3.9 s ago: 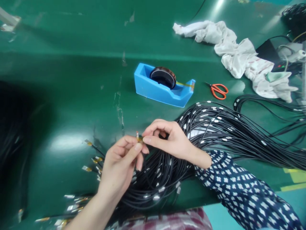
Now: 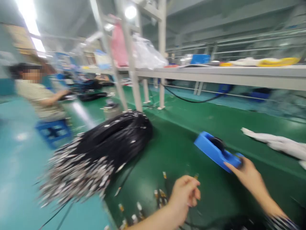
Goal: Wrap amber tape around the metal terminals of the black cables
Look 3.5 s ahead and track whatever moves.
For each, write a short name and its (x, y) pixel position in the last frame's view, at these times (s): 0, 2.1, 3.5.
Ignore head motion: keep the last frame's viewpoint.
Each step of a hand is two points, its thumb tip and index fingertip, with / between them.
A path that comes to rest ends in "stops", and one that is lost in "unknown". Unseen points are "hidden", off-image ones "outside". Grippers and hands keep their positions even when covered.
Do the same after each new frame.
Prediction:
orange-handled scissors: hidden (274, 172) outside
black cable with metal terminal: (195, 182) (178, 174) hidden
piece of amber tape: (196, 177) (174, 156) hidden
left hand: (198, 179)/(197, 184) outside/(219, 208) outside/(208, 228)
right hand: (225, 158)/(228, 154) (286, 184)/(278, 183) outside

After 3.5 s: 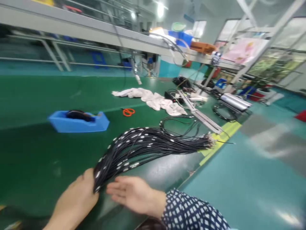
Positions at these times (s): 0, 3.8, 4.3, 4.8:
bundle of black cables: (131, 147) (36, 129) (127, 159) (145, 157)
right hand: (119, 182)/(113, 182) (157, 94)/(151, 90) (150, 104)/(147, 106) (161, 120)/(162, 122)

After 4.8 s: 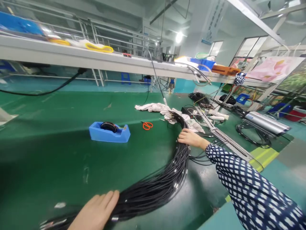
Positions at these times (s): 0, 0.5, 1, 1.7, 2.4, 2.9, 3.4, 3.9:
blue tape dispenser: (109, 133) (109, 133) (109, 133) (109, 133) (109, 133) (109, 133) (109, 141) (109, 142)
bundle of black cables: (165, 180) (157, 187) (156, 174) (136, 172) stops
black cable with metal terminal: hidden hidden (97, 193) (95, 216) (109, 216) (117, 209) (114, 210) (115, 211)
left hand: (94, 209)/(118, 195) (124, 222)/(132, 203) (72, 213)/(82, 205) (86, 199)/(86, 201) (106, 196)/(109, 199) (109, 183)/(112, 189) (108, 184)/(112, 191) (108, 185)/(111, 192)
right hand: (180, 138)/(180, 140) (164, 154)/(158, 150) (134, 177)/(130, 164) (98, 229)/outside (112, 193)/(110, 199) (123, 131)/(128, 121) (119, 148)/(126, 127) (122, 136)/(123, 138)

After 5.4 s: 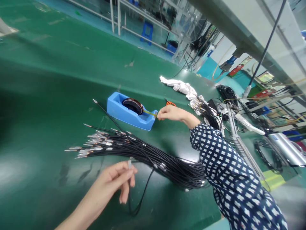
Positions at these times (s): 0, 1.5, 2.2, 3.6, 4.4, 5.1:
black cable with metal terminal: (142, 198) outside outside (138, 205) stops
piece of amber tape: hidden hidden (137, 175) (132, 171) (131, 174) (129, 175)
left hand: (136, 168)/(137, 174) (146, 189)/(142, 186) (130, 181)/(129, 177) (125, 171)/(123, 162) (133, 181)/(132, 165) (128, 175)/(130, 169)
right hand: (158, 117)/(159, 121) (157, 118)/(158, 118) (140, 174)/(141, 178) (134, 172)/(135, 174) (133, 173)/(135, 176) (131, 175)/(132, 178)

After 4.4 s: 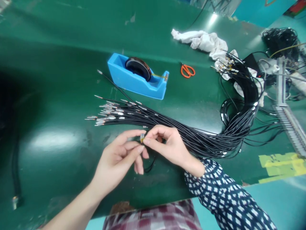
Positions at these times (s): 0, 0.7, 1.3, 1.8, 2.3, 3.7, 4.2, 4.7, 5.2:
black cable with metal terminal: (150, 167) (149, 169) (150, 169) (152, 171) (151, 168) (147, 159) (165, 170) (162, 185) (162, 185)
black cable with metal terminal: hidden hidden hidden hidden hidden hidden hidden (142, 160) (158, 199)
piece of amber tape: (142, 140) (140, 141) (141, 139) (144, 141) (144, 141) (109, 139) hidden hidden hidden
left hand: (144, 146)/(143, 132) (139, 141)/(141, 135) (145, 143)/(140, 149) (148, 145)/(147, 149) (147, 145)/(142, 149) (129, 155)/(126, 158) (147, 197)/(137, 208) (126, 138)/(134, 139) (159, 158)/(160, 162)
right hand: (144, 139)/(146, 142) (142, 141)/(143, 143) (143, 139)/(144, 140) (143, 143)/(147, 143) (144, 141)/(146, 143) (157, 128)/(157, 124) (151, 127)/(151, 124) (153, 173)/(157, 171) (152, 150)/(152, 149)

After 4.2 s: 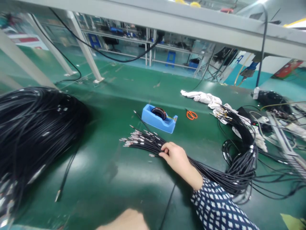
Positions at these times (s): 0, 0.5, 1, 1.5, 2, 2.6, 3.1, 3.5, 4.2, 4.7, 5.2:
black cable with metal terminal: (169, 201) (167, 209) stops
black cable with metal terminal: hidden (156, 170) (164, 203) (165, 200) (167, 200) (164, 198) (164, 199) (164, 197) (162, 186) (161, 186) (161, 183)
left hand: (150, 229)/outside (152, 151)/(154, 153) (167, 173)/(167, 179) (167, 170)/(168, 179) (164, 164)/(166, 170) (160, 159)/(162, 164) (160, 159)/(162, 165) (160, 158)/(162, 164) (157, 156)/(157, 156) (156, 159)/(154, 163) (155, 157)/(153, 159)
right hand: (162, 152)/(162, 150) (161, 187)/(164, 187) (164, 162)/(163, 164) (164, 163)/(163, 165) (166, 152)/(166, 156) (175, 118)/(173, 119) (176, 119)/(176, 121) (177, 120)/(177, 122) (163, 150)/(161, 156) (160, 155)/(157, 161) (157, 158)/(157, 158)

